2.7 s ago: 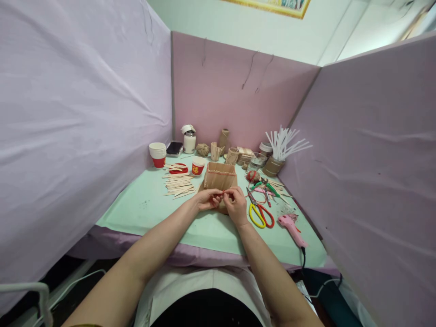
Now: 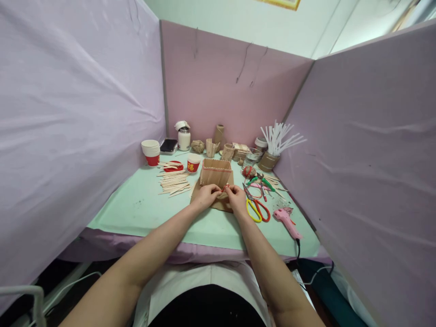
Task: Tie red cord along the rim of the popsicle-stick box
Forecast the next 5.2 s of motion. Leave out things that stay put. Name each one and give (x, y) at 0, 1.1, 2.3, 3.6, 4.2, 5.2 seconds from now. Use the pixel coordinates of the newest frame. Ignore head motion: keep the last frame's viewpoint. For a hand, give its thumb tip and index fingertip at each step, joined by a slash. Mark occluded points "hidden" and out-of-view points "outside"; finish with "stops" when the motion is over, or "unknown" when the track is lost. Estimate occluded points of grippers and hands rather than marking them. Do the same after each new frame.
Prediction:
right hand: (226, 186)/(226, 191) (223, 189)/(223, 190) (229, 186)/(226, 184) (239, 183)/(236, 185) (224, 189)/(224, 189) (224, 187)/(224, 188)

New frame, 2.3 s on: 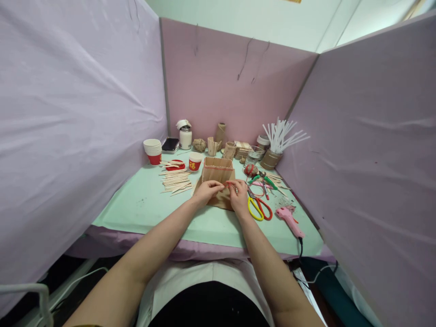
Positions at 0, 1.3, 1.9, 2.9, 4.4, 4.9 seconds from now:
right hand: (231, 184)/(228, 182) (241, 181)/(238, 183) (225, 188)/(225, 187) stops

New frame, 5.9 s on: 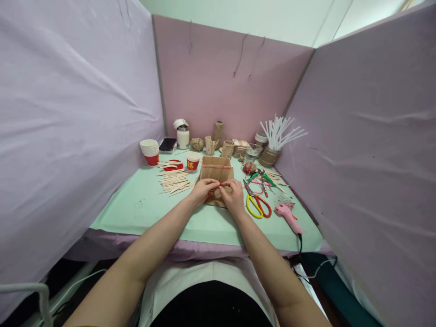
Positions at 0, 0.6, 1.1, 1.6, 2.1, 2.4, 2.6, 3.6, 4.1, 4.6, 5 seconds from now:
left hand: (220, 183)/(220, 186) (219, 184)/(219, 186) (221, 184)/(220, 186) (222, 188)/(218, 185) (225, 188)/(222, 185) (223, 180)/(219, 185) (227, 181)/(223, 188) (227, 186)/(229, 191) (222, 185)/(222, 190) (221, 187)/(221, 192) (223, 184)/(223, 189)
right hand: (221, 186)/(222, 186) (223, 186)/(222, 187) (222, 186)/(223, 188) (230, 183)/(229, 185) (230, 182)/(229, 184) (232, 181)/(232, 184) (232, 182)/(232, 185) (229, 184)/(230, 183) (227, 187)/(228, 183) (226, 188)/(227, 184) (229, 184)/(228, 184)

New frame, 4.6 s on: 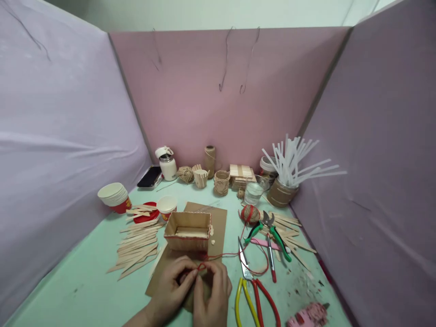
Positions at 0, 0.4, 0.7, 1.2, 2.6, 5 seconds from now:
left hand: (197, 270)/(198, 275) (197, 270)/(200, 274) (194, 271)/(199, 271) (200, 270)/(204, 270) (197, 266)/(202, 265) (195, 272)/(199, 274)
right hand: (202, 278)/(206, 266) (205, 272)/(206, 267) (199, 266)/(202, 259) (202, 267)/(205, 261) (204, 269)/(205, 266) (216, 264)/(215, 264)

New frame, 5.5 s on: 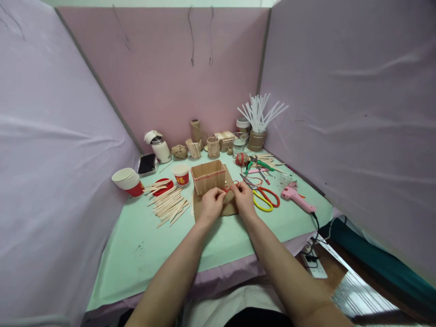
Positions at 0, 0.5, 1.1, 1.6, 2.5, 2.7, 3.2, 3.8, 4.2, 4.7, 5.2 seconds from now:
red cord: (228, 189) (225, 188) (232, 194) (234, 181) (220, 188) (216, 191) (227, 190) (228, 190) (229, 192) stops
left hand: (225, 193)/(226, 197) (223, 190)/(224, 191) (227, 193)/(228, 196) (223, 188)/(224, 191) (212, 181)/(213, 183) (211, 181)/(219, 191) (226, 189)/(227, 190) (227, 193)/(229, 193) stops
right hand: (231, 184)/(232, 190) (230, 189)/(228, 179) (260, 165)/(259, 169) (257, 167)/(254, 170) (231, 194)/(227, 194) (236, 187)/(232, 187) (231, 189)/(226, 188) (231, 190)/(229, 191) (233, 192)/(232, 195) (233, 191)/(233, 196) (235, 188)/(234, 193)

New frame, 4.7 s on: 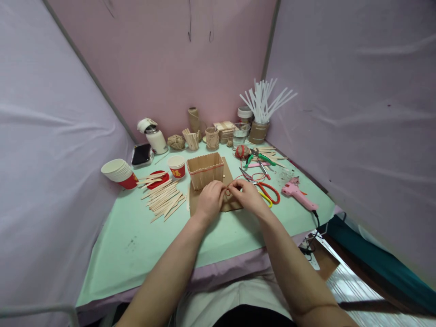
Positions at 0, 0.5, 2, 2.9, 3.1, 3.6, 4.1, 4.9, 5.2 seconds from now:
red cord: (228, 191) (229, 188) (225, 191) (225, 190) (226, 190) (225, 189) (225, 191) (236, 183) (231, 185)
right hand: (231, 187)/(231, 191) (233, 184)/(232, 189) (230, 188)/(230, 191) (229, 187)/(231, 192) (229, 187)/(230, 193) (230, 189)/(228, 190) (229, 191)/(227, 192) (251, 175)/(253, 178) (242, 176)/(244, 178)

